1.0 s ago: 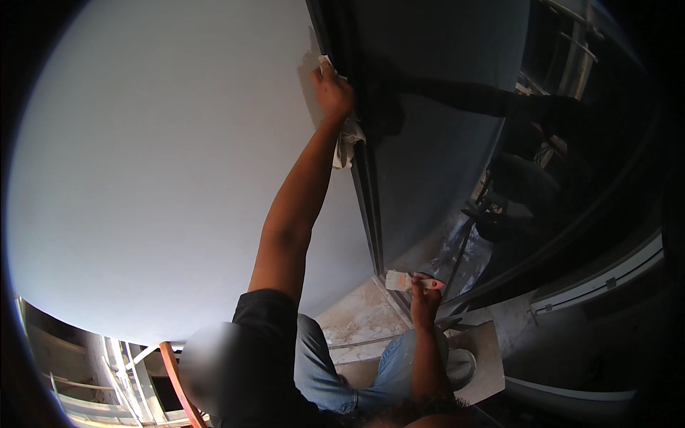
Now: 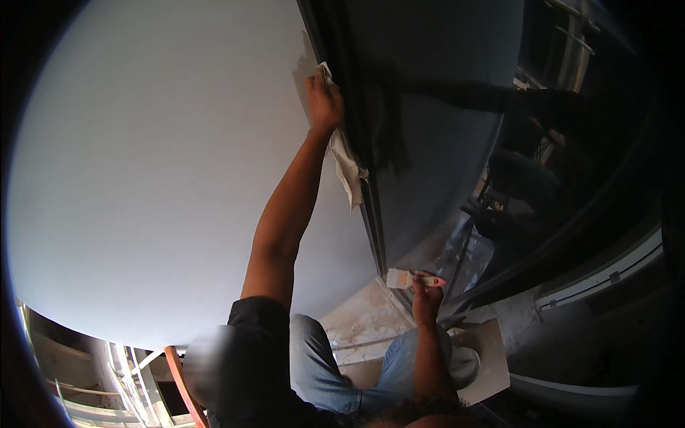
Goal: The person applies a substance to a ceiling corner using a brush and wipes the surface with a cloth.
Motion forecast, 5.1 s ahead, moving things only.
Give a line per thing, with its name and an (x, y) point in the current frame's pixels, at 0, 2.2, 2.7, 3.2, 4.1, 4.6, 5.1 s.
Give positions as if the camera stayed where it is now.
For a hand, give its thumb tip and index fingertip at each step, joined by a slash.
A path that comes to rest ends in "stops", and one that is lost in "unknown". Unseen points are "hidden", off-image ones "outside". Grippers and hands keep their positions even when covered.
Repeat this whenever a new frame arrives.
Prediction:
paintbrush with red-tipped handle: (413, 279) (473, 363) (469, 364) (473, 378) (361, 110) (321, 58) (318, 58)
beige cloth rag: (345, 158) hidden hidden (169, 202) (155, 185) (149, 187) (149, 185)
right hand: (416, 278)/(417, 275) (474, 370)/(479, 370) (473, 368)/(470, 372) (471, 378)/(470, 380) (379, 127)/(380, 118) (331, 66)/(334, 63) (327, 68)/(330, 66)

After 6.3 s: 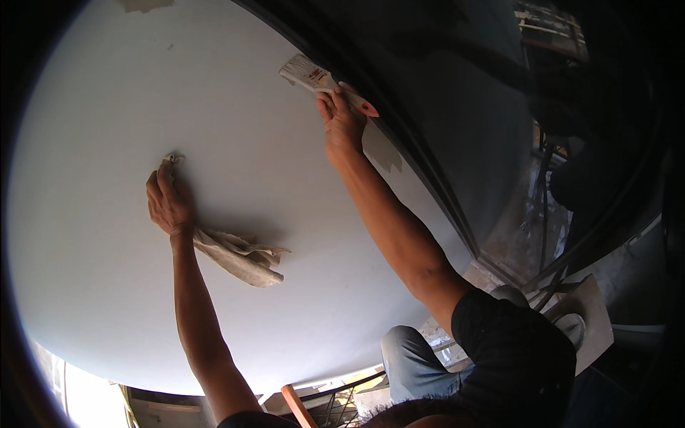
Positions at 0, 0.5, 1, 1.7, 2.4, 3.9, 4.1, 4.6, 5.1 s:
paintbrush with red-tipped handle: (324, 82) (320, 79) (321, 81) (326, 83) (329, 87) (340, 99) (341, 100) (340, 98) (335, 95)
right hand: (337, 87)/(336, 86) (331, 85)/(331, 82) (333, 87)/(334, 85) (338, 90)/(339, 88) (341, 94)/(343, 93) (350, 106)/(352, 104) (351, 108)/(353, 105) (351, 106)/(350, 104) (347, 102)/(345, 100)

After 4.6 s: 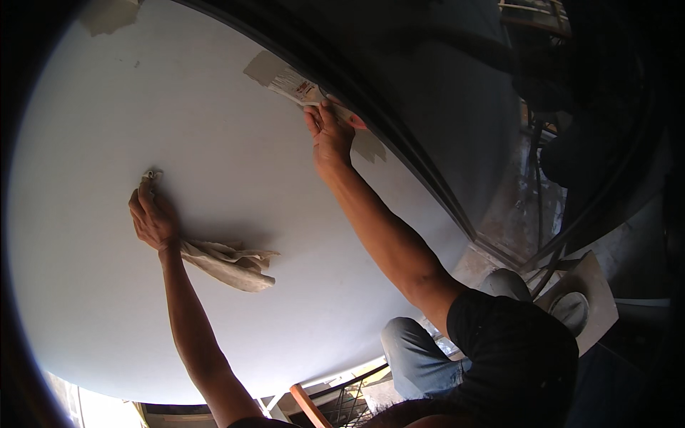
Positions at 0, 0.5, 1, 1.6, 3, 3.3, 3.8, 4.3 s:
paintbrush with red-tipped handle: (312, 94) (307, 91) (312, 96) (319, 100) (331, 109) (334, 111) (340, 118) (287, 69)
right hand: (324, 100)/(324, 98) (319, 97)/(319, 95) (324, 102)/(326, 100) (330, 106)/(331, 104) (342, 115)/(341, 114) (343, 117)/(345, 115) (351, 126)/(353, 124) (301, 73)/(304, 68)

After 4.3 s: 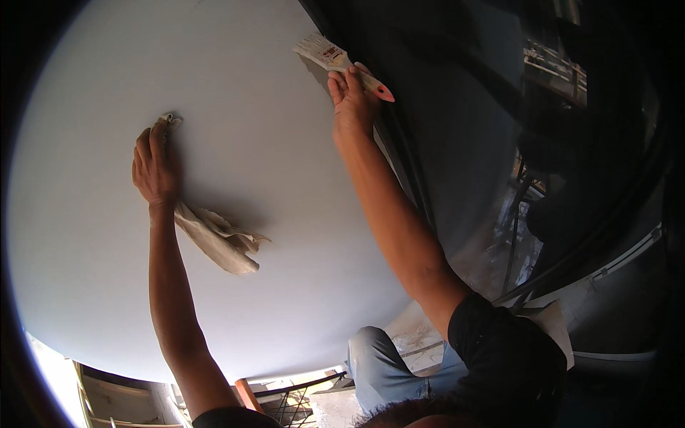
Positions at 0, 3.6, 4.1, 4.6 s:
paintbrush with red-tipped handle: (340, 62) (551, 336) (475, 235) (430, 158)
beige cloth rag: (211, 235) hidden (216, 231) (124, 197)
right hand: (354, 71)/(355, 67) (564, 345)/(555, 343) (497, 243)/(488, 242) (450, 170)/(441, 173)

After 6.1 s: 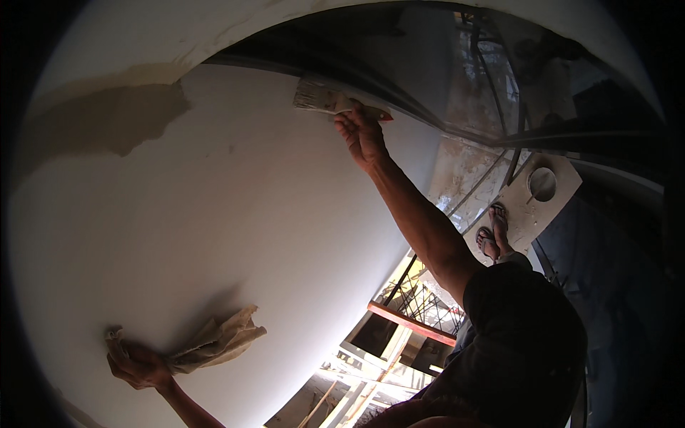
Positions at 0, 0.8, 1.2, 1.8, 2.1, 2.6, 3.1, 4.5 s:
paintbrush with red-tipped handle: (339, 103) (343, 103) (341, 103) (342, 104) (343, 104) (345, 105) (347, 107) (357, 108)
right hand: (357, 104)/(348, 104) (361, 104)/(353, 103) (359, 104)/(353, 105) (362, 105)/(355, 106) (363, 105)/(356, 107) (364, 106)/(357, 107) (366, 107)/(359, 108) (373, 109)/(366, 108)

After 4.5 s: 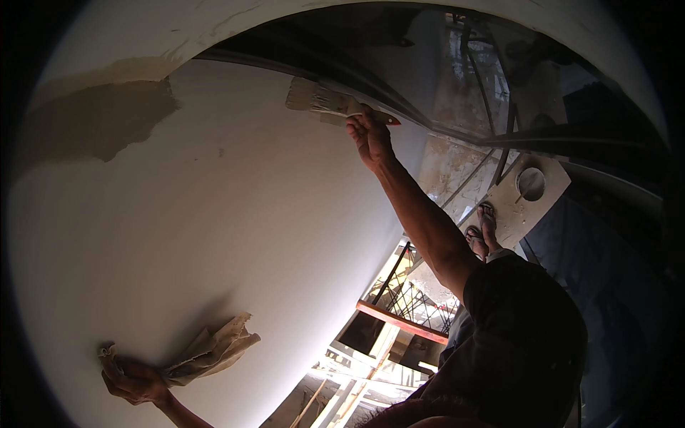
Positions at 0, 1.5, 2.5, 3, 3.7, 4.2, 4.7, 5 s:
paintbrush with red-tipped handle: (350, 108) (329, 92) (351, 114) (316, 101) (307, 98) stops
right hand: (367, 109)/(359, 108) (341, 96)/(340, 93) (362, 121)/(365, 109) (334, 110)/(332, 104) (326, 105)/(320, 101) (327, 103)/(322, 101) stops

